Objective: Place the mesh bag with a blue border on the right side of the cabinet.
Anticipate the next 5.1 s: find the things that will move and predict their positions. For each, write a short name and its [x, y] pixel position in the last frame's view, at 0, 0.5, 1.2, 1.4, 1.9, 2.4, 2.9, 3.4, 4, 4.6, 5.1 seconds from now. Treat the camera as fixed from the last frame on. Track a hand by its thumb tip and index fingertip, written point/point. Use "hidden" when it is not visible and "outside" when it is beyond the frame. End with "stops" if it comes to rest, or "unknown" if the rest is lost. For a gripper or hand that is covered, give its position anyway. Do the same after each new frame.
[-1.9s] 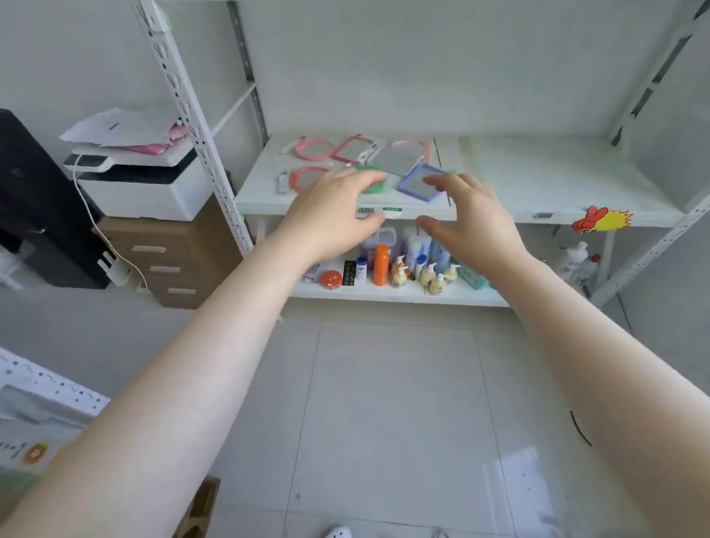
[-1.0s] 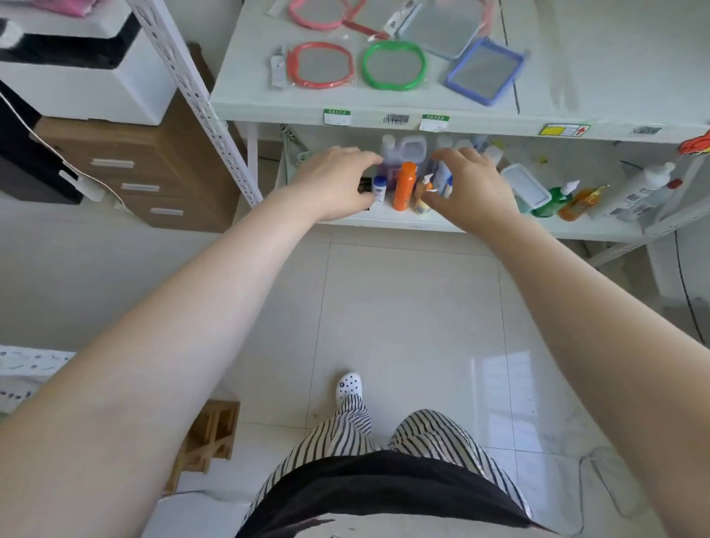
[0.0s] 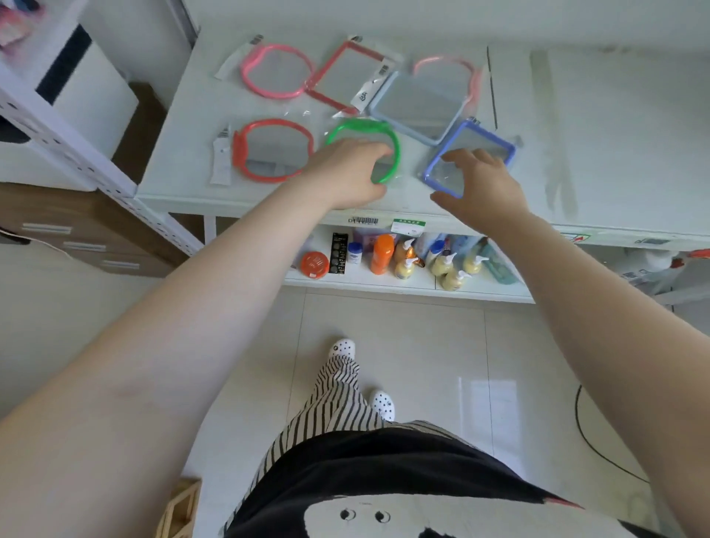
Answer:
blue-framed rectangular mirror in plastic wrap: [469, 159] [469, 159] [471, 168] [473, 171] [542, 138] [709, 178] outside outside outside outside outside
left hand: [381, 182]/[388, 147] [435, 143]/[450, 117] [443, 168]/[435, 155] [443, 176]/[439, 167] [503, 150]/[504, 133] [666, 191]/[674, 184] outside outside outside outside outside
right hand: [435, 192]/[448, 153] [478, 168]/[500, 143] [483, 195]/[499, 193] [492, 201]/[499, 205] [561, 172]/[566, 174] outside outside outside outside outside outside

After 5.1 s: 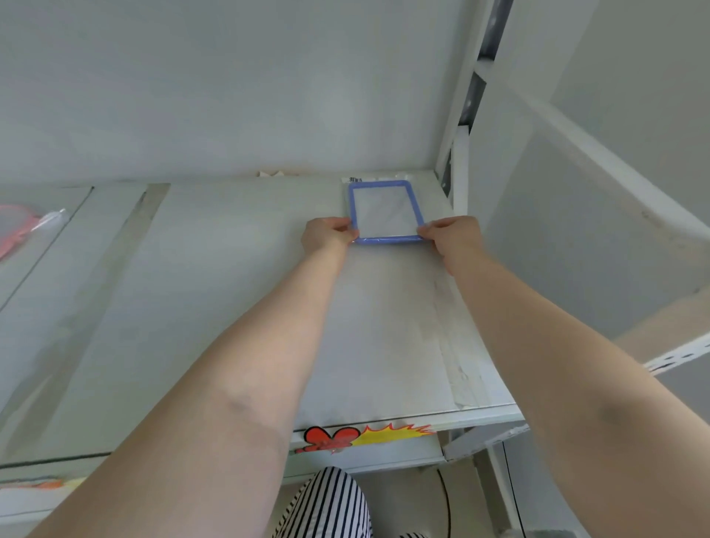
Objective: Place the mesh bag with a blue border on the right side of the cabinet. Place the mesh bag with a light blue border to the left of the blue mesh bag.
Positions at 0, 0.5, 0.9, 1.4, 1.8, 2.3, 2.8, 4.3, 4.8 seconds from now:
left hand: [360, 236]/[348, 226] [356, 232]/[350, 224] [347, 223]/[336, 218] [296, 290]/[287, 243] [54, 430]/[74, 346] outside outside outside outside
right hand: [415, 229]/[422, 228] [415, 228]/[425, 230] [424, 224]/[437, 224] [356, 285]/[361, 246] [178, 396]/[174, 336] outside outside outside outside

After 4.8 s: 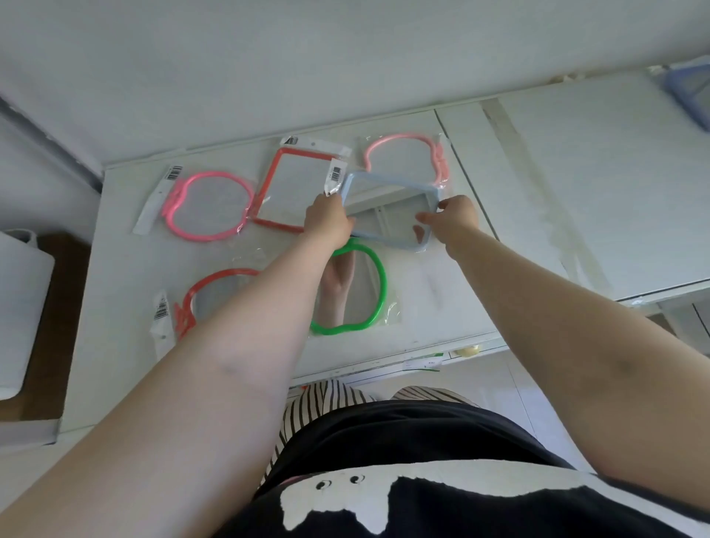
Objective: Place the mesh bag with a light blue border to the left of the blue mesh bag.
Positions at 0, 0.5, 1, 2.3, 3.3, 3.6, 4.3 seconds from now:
light blue-framed rectangular mirror in plastic wrap: [387, 210] [393, 188] [373, 184] outside outside outside [699, 98]
left hand: [348, 217]/[339, 209] [354, 200]/[322, 204] [357, 215]/[353, 216] outside outside outside [674, 122]/[650, 116]
right hand: [420, 217]/[432, 217] [423, 206]/[439, 201] [421, 204]/[427, 210] outside outside outside outside

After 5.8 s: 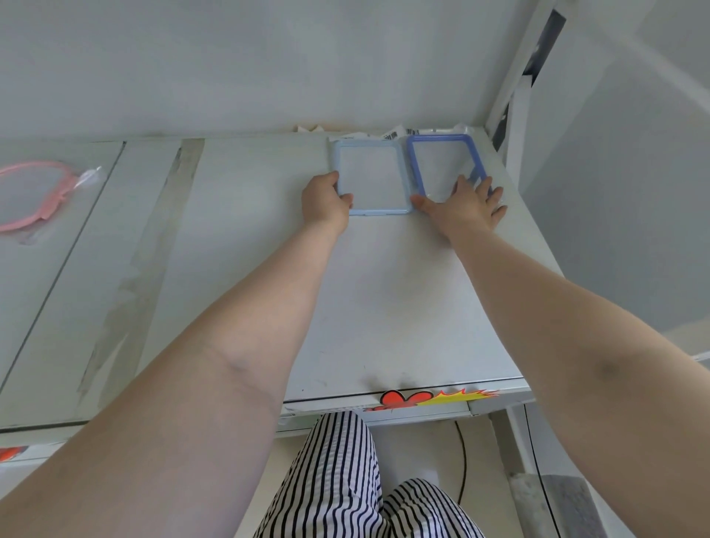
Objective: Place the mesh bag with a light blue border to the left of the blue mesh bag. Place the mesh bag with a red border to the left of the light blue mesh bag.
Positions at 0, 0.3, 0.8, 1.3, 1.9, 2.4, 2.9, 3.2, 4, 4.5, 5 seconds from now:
left hand: [347, 197]/[335, 179] [365, 203]/[356, 197] [367, 200]/[350, 187] [357, 182]/[338, 163] [275, 304]/[270, 252] outside outside outside outside outside outside
right hand: [415, 196]/[464, 178] [421, 197]/[467, 183] [422, 197]/[469, 181] [429, 189]/[475, 168] [347, 301]/[352, 252] [84, 507]/[95, 425] outside outside outside outside outside

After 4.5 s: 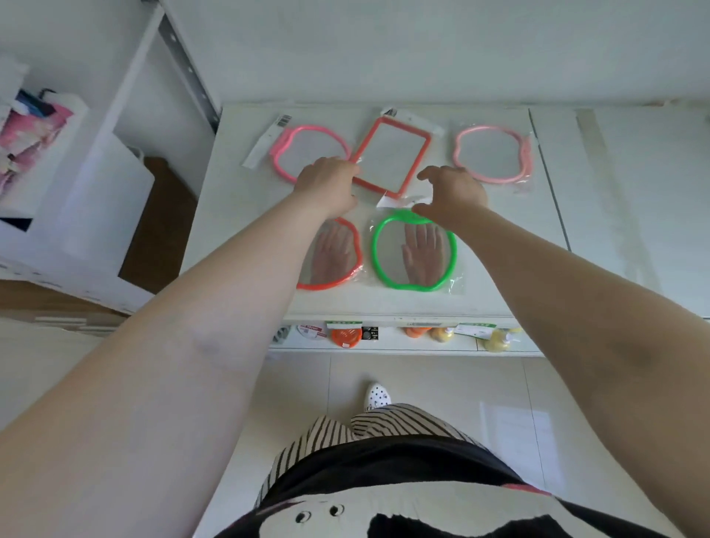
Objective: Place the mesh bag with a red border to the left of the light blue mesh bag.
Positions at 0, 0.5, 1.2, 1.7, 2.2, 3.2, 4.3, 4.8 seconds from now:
red-framed rectangular mirror in plastic wrap: [389, 156] [390, 157] [399, 155] [411, 164] [447, 264] outside outside outside
left hand: [348, 198]/[353, 174] [357, 173]/[350, 166] [367, 173]/[359, 168] [382, 191]/[380, 186] [404, 294]/[401, 286] outside outside outside
right hand: [417, 205]/[422, 173] [408, 187]/[423, 172] [420, 170]/[435, 158] [447, 201]/[455, 188] [480, 326]/[488, 332] outside outside outside

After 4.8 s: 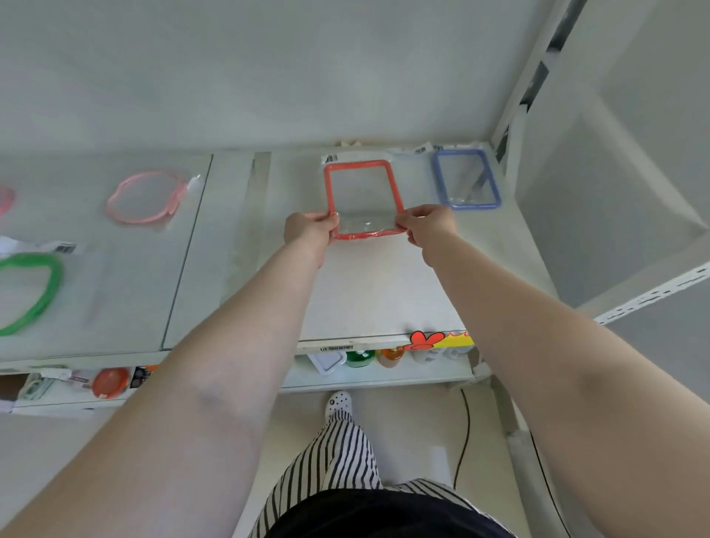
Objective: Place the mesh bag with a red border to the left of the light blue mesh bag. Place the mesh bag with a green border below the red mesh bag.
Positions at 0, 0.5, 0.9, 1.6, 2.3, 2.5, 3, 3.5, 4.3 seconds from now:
red-framed rectangular mirror in plastic wrap: [364, 200] [349, 172] [348, 185] stops
left hand: [338, 220]/[335, 219] [321, 184]/[318, 179] [320, 198]/[316, 195] [345, 218]/[330, 194] [346, 213]/[328, 193] [347, 213]/[329, 194] [341, 208]/[315, 194] [320, 290]/[305, 256] [3, 526]/[17, 489]
right hand: [397, 224]/[402, 223] [373, 189]/[376, 188] [372, 200]/[379, 203] [372, 203]/[384, 197] [372, 202]/[382, 193] [372, 202]/[384, 192] [379, 204]/[391, 194] [344, 286]/[346, 262] [100, 472]/[105, 436]

